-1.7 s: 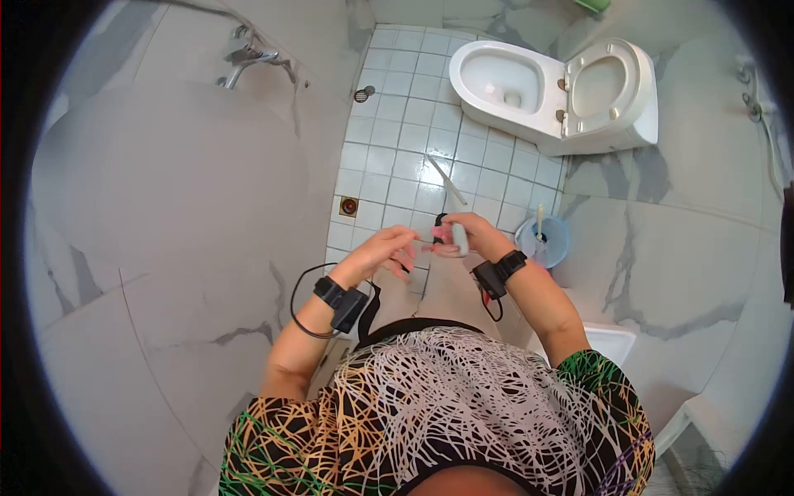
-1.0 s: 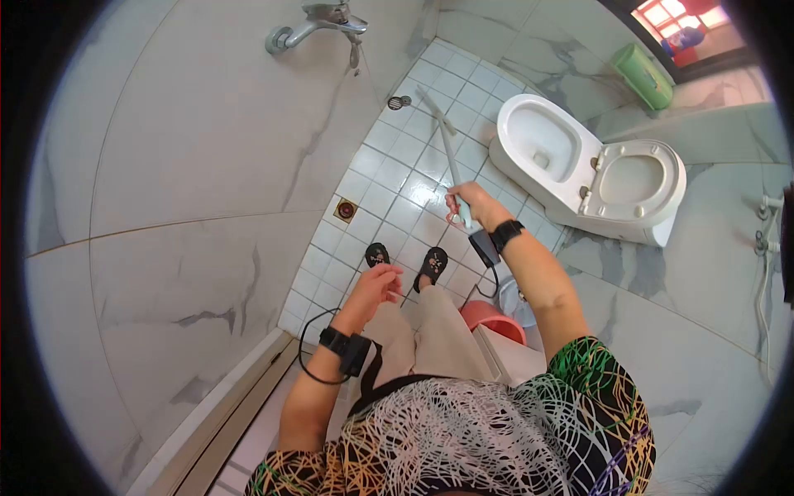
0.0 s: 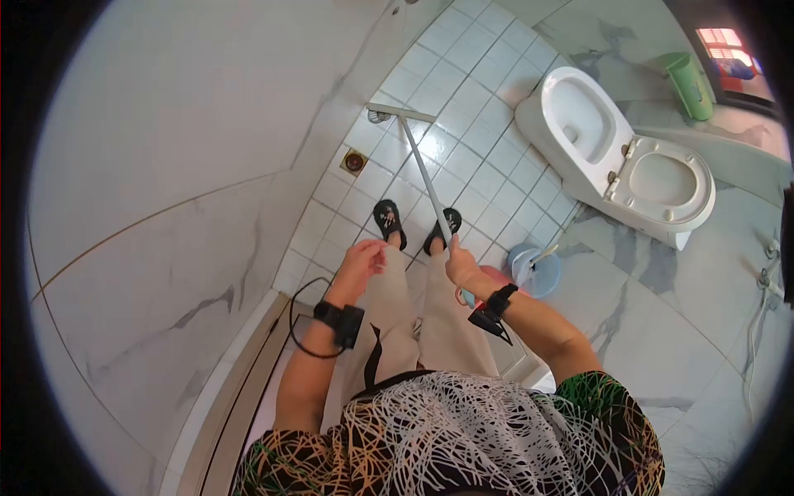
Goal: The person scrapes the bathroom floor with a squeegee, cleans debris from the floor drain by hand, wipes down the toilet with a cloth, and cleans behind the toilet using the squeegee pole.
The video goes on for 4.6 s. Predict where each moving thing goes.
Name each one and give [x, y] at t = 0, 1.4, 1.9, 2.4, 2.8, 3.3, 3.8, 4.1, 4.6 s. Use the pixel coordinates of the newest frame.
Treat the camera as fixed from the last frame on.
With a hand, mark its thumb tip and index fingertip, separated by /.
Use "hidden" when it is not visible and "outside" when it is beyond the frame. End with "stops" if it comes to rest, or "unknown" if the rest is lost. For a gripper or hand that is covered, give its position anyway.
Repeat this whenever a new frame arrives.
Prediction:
dark round drain strainer insert: [375, 117] [372, 131] [359, 152] [360, 159] [359, 160] [365, 163] [365, 163] hidden hidden
round slotted metal drain cover: [385, 117] [385, 117] [385, 117] [385, 117] [385, 117] [385, 117] [365, 148] [362, 159] [361, 159]
left hand: [377, 246]/[385, 246] [384, 138]/[379, 125] [362, 154]/[357, 142] [360, 166]/[357, 153] [358, 169]/[354, 158] [369, 146]/[361, 134] [363, 154]/[358, 141] [356, 169]/[352, 155] [358, 167]/[354, 156]
right hand: [451, 260]/[458, 234] [395, 249]/[395, 251] [382, 246]/[381, 248] stops

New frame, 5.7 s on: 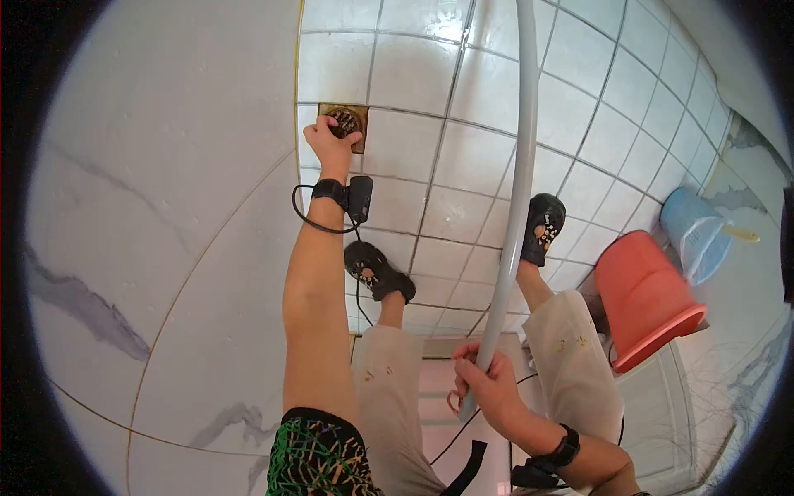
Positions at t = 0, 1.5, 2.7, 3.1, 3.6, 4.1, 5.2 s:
gray long-handled floor squeegee: [524, 174] [735, 397] [514, 400] outside hidden hidden hidden
right hand: [458, 365]/[457, 362] outside outside unknown

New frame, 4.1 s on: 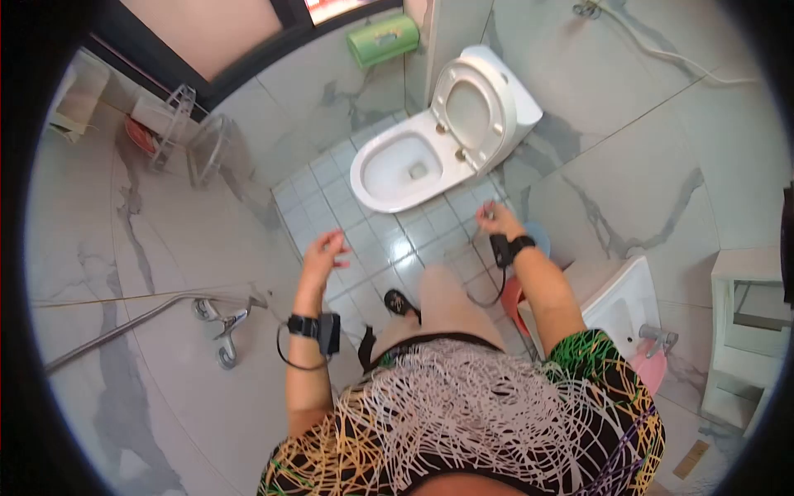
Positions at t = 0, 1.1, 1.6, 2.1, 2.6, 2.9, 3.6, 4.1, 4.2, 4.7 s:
gray long-handled floor squeegee: [489, 216] [487, 149] [448, 216] stops
red cloth: hidden outside outside outside outside [327, 105] [342, 230] [363, 248] [344, 250] [381, 276]
left hand: [337, 235]/[340, 231] [293, 139]/[295, 141] [297, 87]/[302, 88] [271, 101]/[277, 103] [259, 66]/[278, 66] [313, 41]/[338, 54] [326, 203]/[332, 198] [329, 228]/[334, 238] [355, 265]/[357, 275] [297, 284]/[307, 291]
right hand: [486, 204]/[487, 201] [496, 157]/[485, 150] outside outside outside [305, 51]/[320, 62] [323, 204]/[318, 208] [388, 251]/[395, 244] [368, 258]/[372, 262] [389, 257]/[391, 258]

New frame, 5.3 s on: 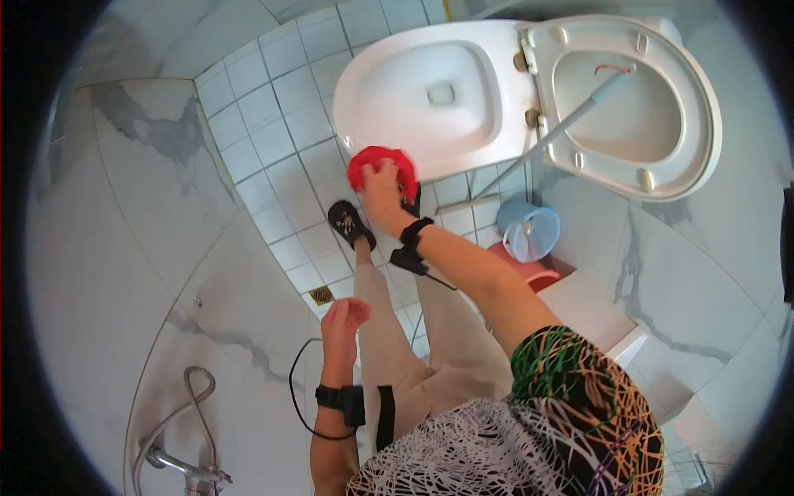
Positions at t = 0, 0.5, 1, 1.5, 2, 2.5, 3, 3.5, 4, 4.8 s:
gray long-handled floor squeegee: [546, 140] [546, 140] [546, 140] [546, 140] [546, 140] [546, 140] [546, 140] [546, 140] [546, 140] [528, 76]
red cloth: [378, 166] [375, 43] [502, 58] [512, 100] [472, 156] [354, 143] [454, 191] [435, 304] [512, 278] [528, 412]
left hand: [343, 300]/[356, 304] [329, 294]/[342, 297] [344, 282]/[355, 286] [348, 291]/[360, 293] [343, 302]/[354, 303] [327, 303]/[340, 303] [318, 310]/[330, 307] [400, 268]/[386, 247] [406, 308]/[411, 289] [463, 470]/[438, 440]
right hand: [371, 186]/[368, 170] [384, 42]/[385, 34] [500, 87]/[503, 83] [499, 113]/[508, 113] [448, 164]/[452, 169] [362, 181]/[358, 165] [451, 205]/[454, 199] [450, 288]/[424, 280] [521, 246]/[516, 238] [599, 106]/[571, 91]

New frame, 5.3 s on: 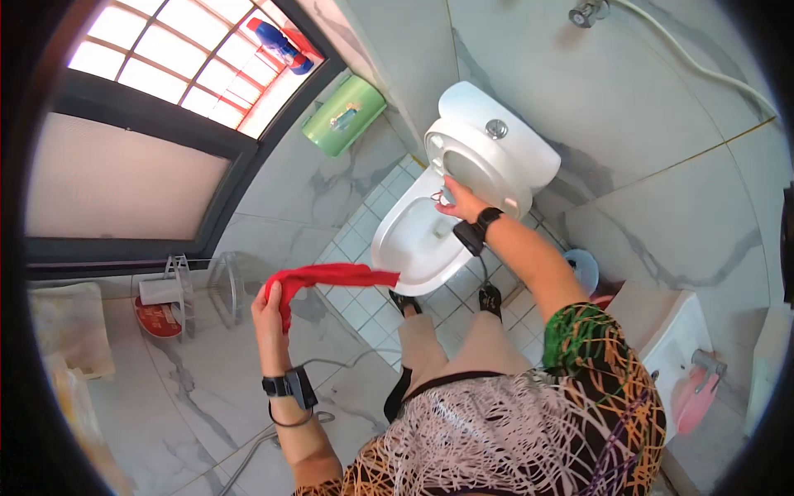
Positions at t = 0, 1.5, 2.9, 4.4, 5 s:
gray long-handled floor squeegee: [449, 198] [430, 336] [370, 304] [371, 233] [427, 163]
red cloth: [320, 275] [337, 194] [409, 167] [395, 161] [395, 161]
left hand: [276, 280]/[284, 278] [347, 196]/[354, 196] [411, 187]/[409, 181] [377, 239]/[378, 239] [428, 164]/[428, 164]
right hand: [441, 190]/[443, 179] [440, 383]/[439, 379] [370, 372]/[384, 355] [345, 254]/[354, 252] [418, 145]/[413, 148]

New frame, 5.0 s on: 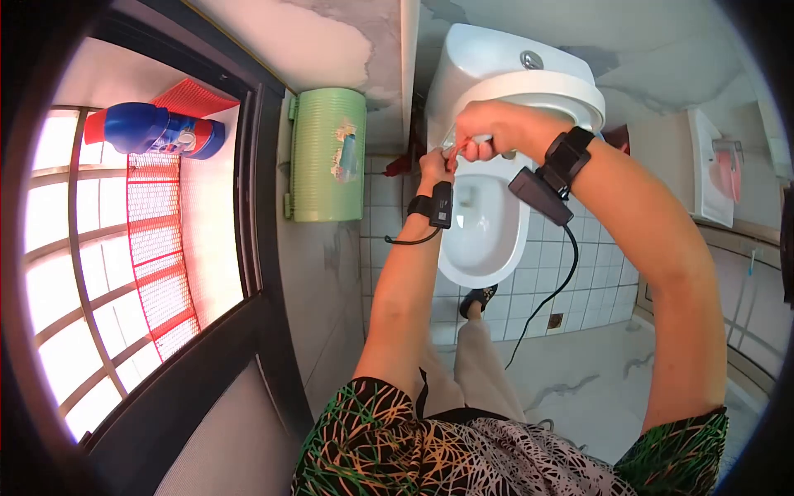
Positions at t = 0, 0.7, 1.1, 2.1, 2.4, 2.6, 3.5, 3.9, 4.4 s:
gray long-handled floor squeegee: [445, 149] [458, 142] [455, 147] [445, 107] [455, 92] [454, 89] [448, 70] [448, 71] [450, 86]
left hand: [443, 148]/[446, 148] [450, 137]/[455, 140] [446, 137]/[451, 140] [461, 109]/[448, 103] [462, 97]/[450, 94] [461, 95]/[450, 92] [455, 79]/[448, 73] [455, 86]/[445, 76] [454, 99]/[448, 93]
right hand: [464, 147]/[462, 154] [482, 142]/[482, 141] [476, 156]/[475, 160] [476, 97]/[470, 94] [481, 75]/[476, 71] [487, 70]/[475, 71] [459, 54]/[455, 44] [470, 54]/[457, 46] [471, 72]/[459, 66]

